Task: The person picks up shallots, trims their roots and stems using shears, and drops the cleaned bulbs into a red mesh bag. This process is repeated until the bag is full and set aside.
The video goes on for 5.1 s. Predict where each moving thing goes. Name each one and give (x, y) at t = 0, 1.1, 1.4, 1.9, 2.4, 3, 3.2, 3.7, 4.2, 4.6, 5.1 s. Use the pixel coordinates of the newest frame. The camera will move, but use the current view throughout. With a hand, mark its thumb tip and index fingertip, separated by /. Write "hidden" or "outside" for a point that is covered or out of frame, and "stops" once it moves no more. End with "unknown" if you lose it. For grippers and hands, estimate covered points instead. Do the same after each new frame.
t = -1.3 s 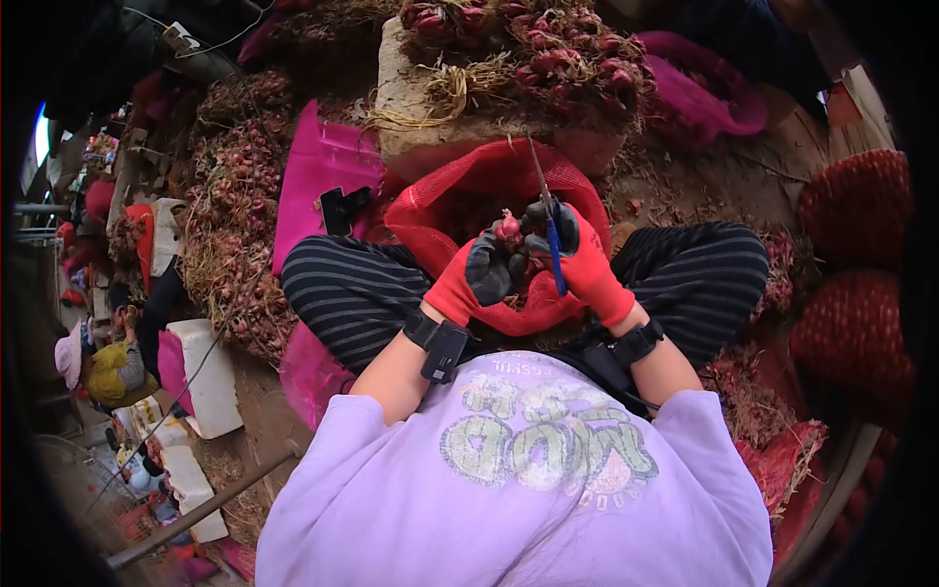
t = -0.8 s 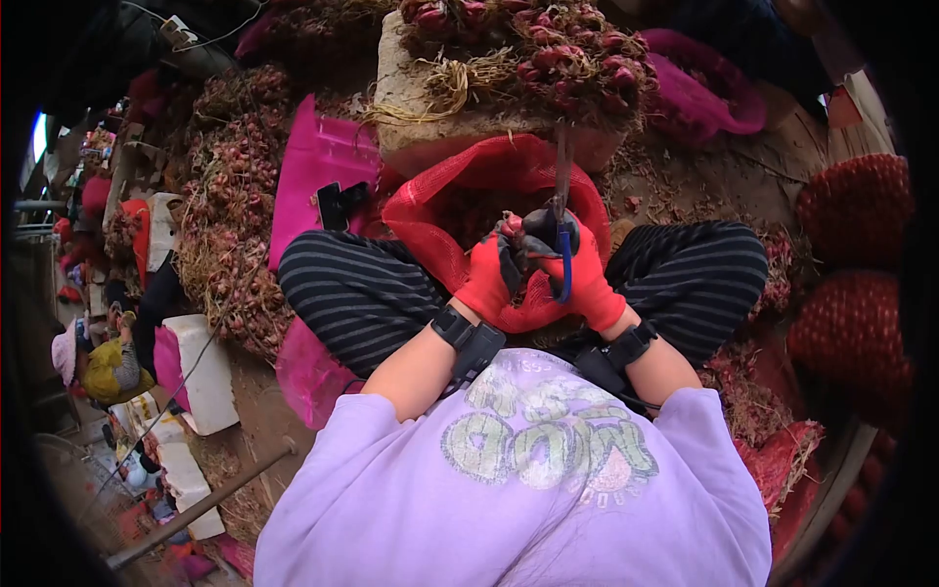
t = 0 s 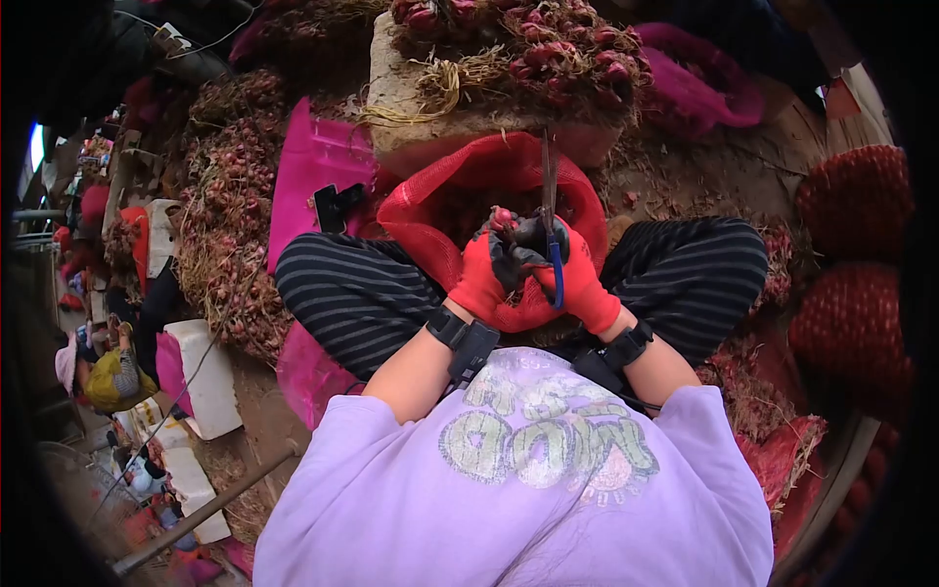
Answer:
blue-handled shears: (550, 223) (572, 212) (560, 198) (531, 225) (547, 208) (586, 192) (574, 191) (561, 207) (537, 213) (606, 142) (618, 155)
bundle of dry shallot stalks: (445, 82) (445, 82) (445, 82) (445, 82) (445, 82) (445, 82) (445, 82) (445, 82) (445, 82) (445, 82) (394, 60)
small shallot cluster: (503, 222) (513, 221) (510, 223) (515, 244) (518, 239) (524, 232) (514, 229) (246, 294) hidden hidden hidden
left hand: (506, 223)/(518, 220) (516, 226)/(525, 218) (489, 204)/(509, 211) (519, 240)/(526, 246) (508, 226)/(522, 229) (520, 226)/(527, 210) (518, 226)/(519, 203) (268, 292)/(255, 276) (269, 289)/(236, 280) (466, 110)/(428, 56) (394, 122)/(393, 103)
right hand: (526, 253)/(531, 228) (540, 237)/(544, 218) (541, 231)/(547, 210) (536, 246)/(539, 215) (537, 239)/(543, 212) (565, 223)/(558, 212) (558, 220)/(556, 203) (549, 231)/(555, 211) (547, 244)/(560, 210) (601, 175)/(617, 150) (612, 179)/(627, 162)

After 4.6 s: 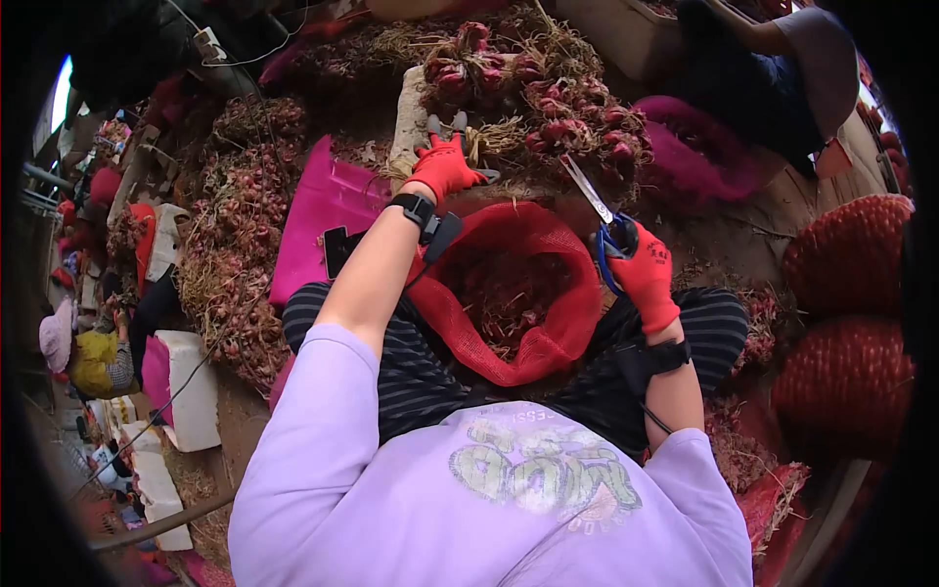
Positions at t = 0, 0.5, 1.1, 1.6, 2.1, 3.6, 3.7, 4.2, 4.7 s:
blue-handled shears: (607, 219) (617, 230) (599, 239) (570, 266) (583, 258) (546, 251) (550, 231) (615, 209) (592, 214)
red mesh bag: (506, 291) (506, 291) (506, 291) (506, 291) (506, 291) (488, 309) (484, 300) (513, 291) (497, 284)
bundle of dry shallot stalks: (481, 142) (426, 121) (511, 308) (505, 305) (505, 305) hidden hidden hidden hidden
left hand: (484, 177)/(455, 121) (419, 180)/(419, 162) (506, 323)/(506, 311) (436, 255)/(428, 241) (395, 213)/(396, 205) (513, 288)/(498, 251) (528, 308)/(521, 265) (464, 258)/(462, 251) (457, 221)/(460, 208)
right hand: (601, 248)/(616, 225) (609, 252)/(624, 237) (597, 260)/(611, 245) (580, 283)/(591, 268) (589, 281)/(603, 264) (558, 280)/(568, 251) (564, 267)/(577, 236) (613, 235)/(632, 221) (600, 234)/(608, 226)

